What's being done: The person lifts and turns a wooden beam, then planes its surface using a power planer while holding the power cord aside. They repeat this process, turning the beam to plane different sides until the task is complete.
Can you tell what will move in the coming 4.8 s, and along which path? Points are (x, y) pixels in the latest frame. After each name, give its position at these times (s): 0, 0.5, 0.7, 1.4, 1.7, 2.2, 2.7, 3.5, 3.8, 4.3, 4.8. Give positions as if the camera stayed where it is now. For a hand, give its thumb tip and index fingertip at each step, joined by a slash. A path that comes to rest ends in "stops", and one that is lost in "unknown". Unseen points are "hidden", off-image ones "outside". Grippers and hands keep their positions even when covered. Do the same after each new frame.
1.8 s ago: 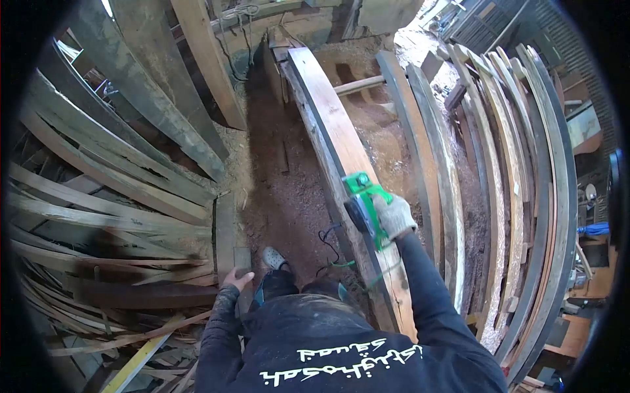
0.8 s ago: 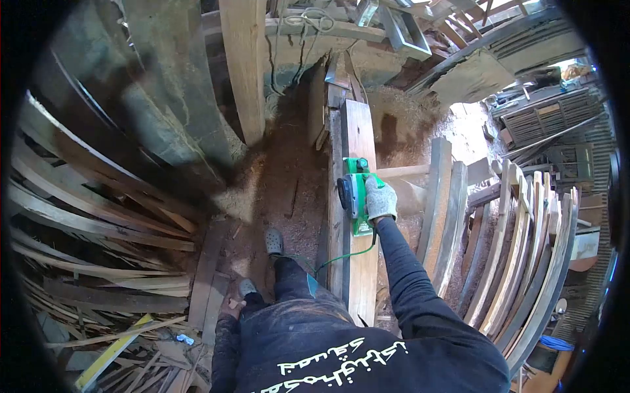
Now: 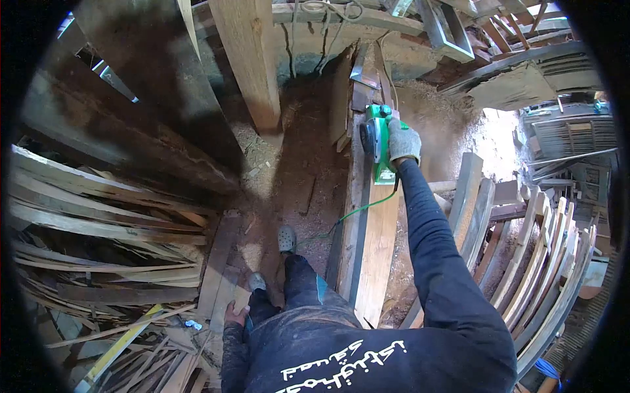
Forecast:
green power planer: (380, 142) (391, 109) (394, 178) outside outside outside outside (356, 390) (364, 362) (380, 307) (391, 245)
green power cord: (356, 209) (353, 180) (346, 226) (336, 366) outside outside outside outside (318, 383) (331, 344) (359, 308)
left hand: (249, 307)/(233, 299) (237, 320)/(221, 311) (227, 315)/(214, 308) (214, 321)/(205, 306) (278, 353)/(275, 333) (338, 381)/(353, 365) (329, 378)/(338, 365) (230, 338)/(221, 321) (221, 336)/(212, 321) (228, 326)/(218, 315) (234, 314)/(221, 306)
right hand: (392, 119)/(395, 133) (398, 108)/(401, 111) (404, 186)/(407, 184) outside outside outside outside outside/(363, 390) (374, 365)/(374, 363) (396, 304)/(393, 304) (404, 235)/(403, 241)

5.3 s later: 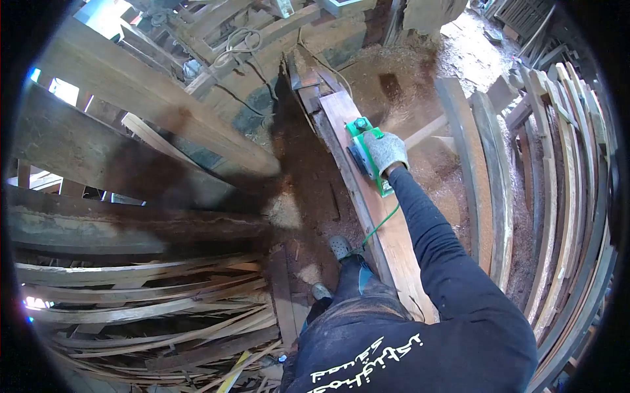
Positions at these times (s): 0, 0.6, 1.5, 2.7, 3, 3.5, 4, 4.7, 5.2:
green power planer: (367, 154) (345, 105) (394, 342) outside outside outside outside outside outside
green power cord: (376, 228) (354, 173) hidden hidden outside outside outside outside hidden
left hand: (301, 332)/(290, 333) (303, 344)/(294, 349) (296, 353)/(292, 344) (340, 378)/(338, 374) (346, 383)/(345, 380) (333, 381)/(335, 377) (317, 381)/(317, 375) (307, 380)/(307, 374) (356, 373)/(358, 368)
right hand: (366, 134)/(375, 142) (338, 79)/(350, 87) (395, 374)/(405, 362) outside outside outside outside outside outside

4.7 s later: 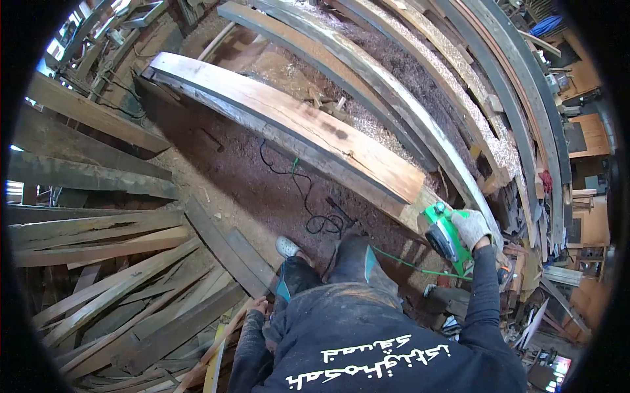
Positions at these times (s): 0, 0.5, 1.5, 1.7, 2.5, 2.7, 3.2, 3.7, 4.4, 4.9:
green power planer: (446, 236) (451, 230) (456, 226) (456, 226) (456, 226) (456, 226) (456, 226) (456, 226) (456, 226) (442, 223)
long squared wooden beam: (292, 118) (292, 118) (280, 123) (265, 139) (262, 144) (265, 140) (271, 122) (258, 94) (294, 119) (277, 125)
left hand: (267, 301)/(266, 295) (300, 244)/(299, 238) (373, 200)/(371, 203) (365, 223)/(359, 228) (362, 231)/(339, 221) (367, 224)/(341, 215) (360, 230)/(322, 186) (331, 220)/(319, 176) (400, 191)/(366, 179) (374, 216)/(355, 207)
right hand: (455, 223)/(457, 223) (466, 234)/(466, 222) (397, 213)/(402, 180) (374, 245)/(379, 205) (379, 240)/(363, 214) (388, 233)/(371, 210) (430, 245)/(407, 164) (456, 245)/(416, 136) (410, 202)/(422, 178) (457, 216)/(463, 197)

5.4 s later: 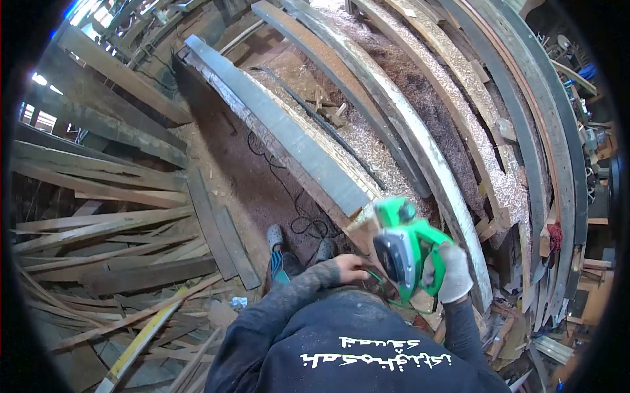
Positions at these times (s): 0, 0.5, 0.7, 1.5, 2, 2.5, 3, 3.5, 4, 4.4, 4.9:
green power planer: (404, 248) (396, 223) (391, 229) (344, 176) (307, 138) (260, 96) (231, 70) (219, 58) (206, 50) (201, 44) (190, 36)
green power cord: (376, 279) (352, 272) (336, 271) (273, 205) (221, 171) (193, 130) (172, 103) (169, 79) (168, 62) (173, 59) (175, 52)
left hand: (368, 278)/(373, 265) (314, 267)/(317, 261) (280, 251)/(277, 248) (230, 182)/(227, 176) (192, 160)/(190, 154) (164, 137)/(162, 133) (153, 118)/(150, 114) (150, 100)/(148, 94) (151, 80)/(149, 77) (155, 79)/(154, 74) (163, 69)/(162, 65)
right hand: (445, 242)/(426, 245) (409, 229)/(412, 224) (396, 237)/(402, 231) (326, 161)/(338, 160) (280, 112)/(293, 116) (236, 71)/(246, 78) (211, 48)/(218, 54) (202, 41)/(210, 45) (191, 35)/(198, 37) (191, 33)/(192, 33) (179, 27)/(186, 28)

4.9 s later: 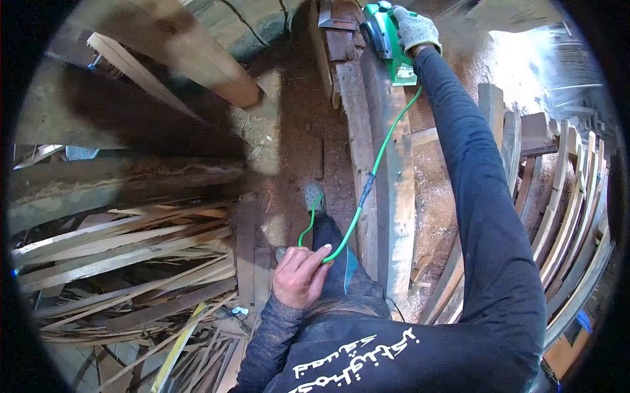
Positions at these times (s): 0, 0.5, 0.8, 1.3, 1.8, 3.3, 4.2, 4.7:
green power planer: (386, 41) (413, 274) (390, 370) outside outside (381, 344) (391, 158) (379, 62)
green power cord: (367, 189) (325, 316) (329, 375) outside outside (329, 380) (326, 278) (325, 199)
left hand: (326, 266)/(328, 247) (259, 310)/(264, 303) (288, 354)/(297, 354) (311, 384)/(320, 386) outside (289, 375)/(294, 376) (270, 306)/(272, 297) (276, 264)/(278, 247)
right hand: (390, 7)/(394, 16) (435, 279)/(432, 276) (406, 376)/(401, 372) outside outside (392, 347)/(395, 340) (405, 134)/(409, 139) (383, 31)/(394, 43)

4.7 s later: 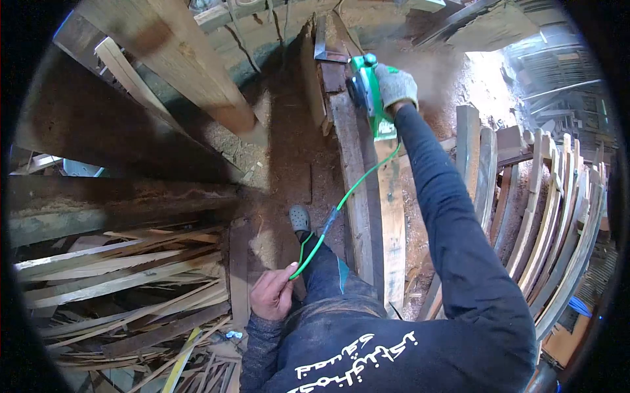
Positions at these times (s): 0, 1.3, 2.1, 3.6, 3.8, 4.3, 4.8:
green power planer: (371, 95) outside outside outside outside (393, 382) (396, 354)
green power cord: (333, 218) outside outside outside outside outside outside
left hand: (290, 279)/(294, 263) (313, 385)/(321, 386) outside outside outside (336, 390)/(337, 390) (312, 386)/(311, 385)
right hand: (376, 67)/(384, 77) outside outside outside outside (398, 387)/(401, 384) (407, 356)/(408, 352)

